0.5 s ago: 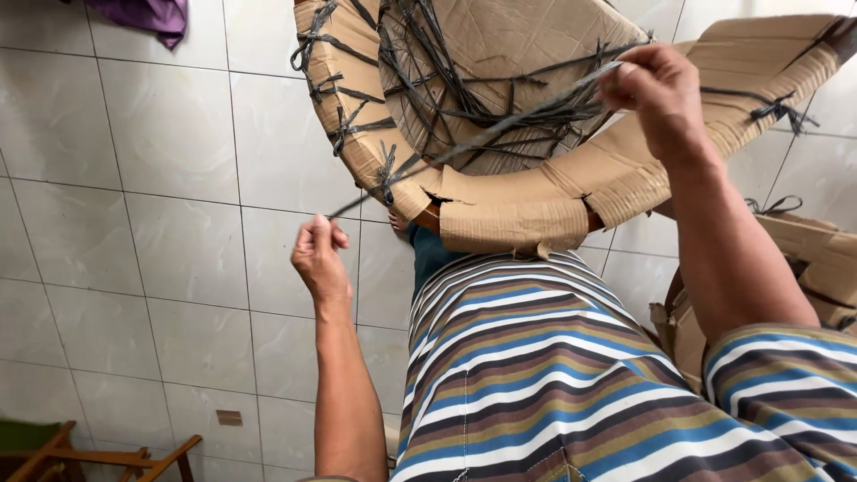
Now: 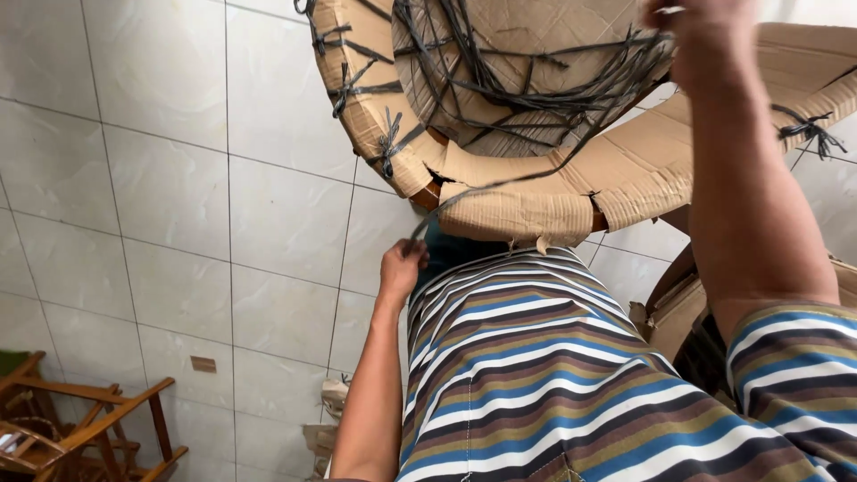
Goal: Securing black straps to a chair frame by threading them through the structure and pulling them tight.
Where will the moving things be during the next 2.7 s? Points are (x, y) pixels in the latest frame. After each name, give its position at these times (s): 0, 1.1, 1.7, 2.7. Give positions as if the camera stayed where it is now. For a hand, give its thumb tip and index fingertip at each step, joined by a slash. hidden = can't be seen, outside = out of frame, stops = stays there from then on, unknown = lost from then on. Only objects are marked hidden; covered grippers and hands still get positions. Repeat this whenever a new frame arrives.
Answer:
black plastic strap: (552, 170) (543, 209) (458, 141) (430, 232)
left hand: (421, 244)/(426, 248) (453, 205)/(455, 215) (421, 249)/(416, 257) (455, 240)/(452, 220)

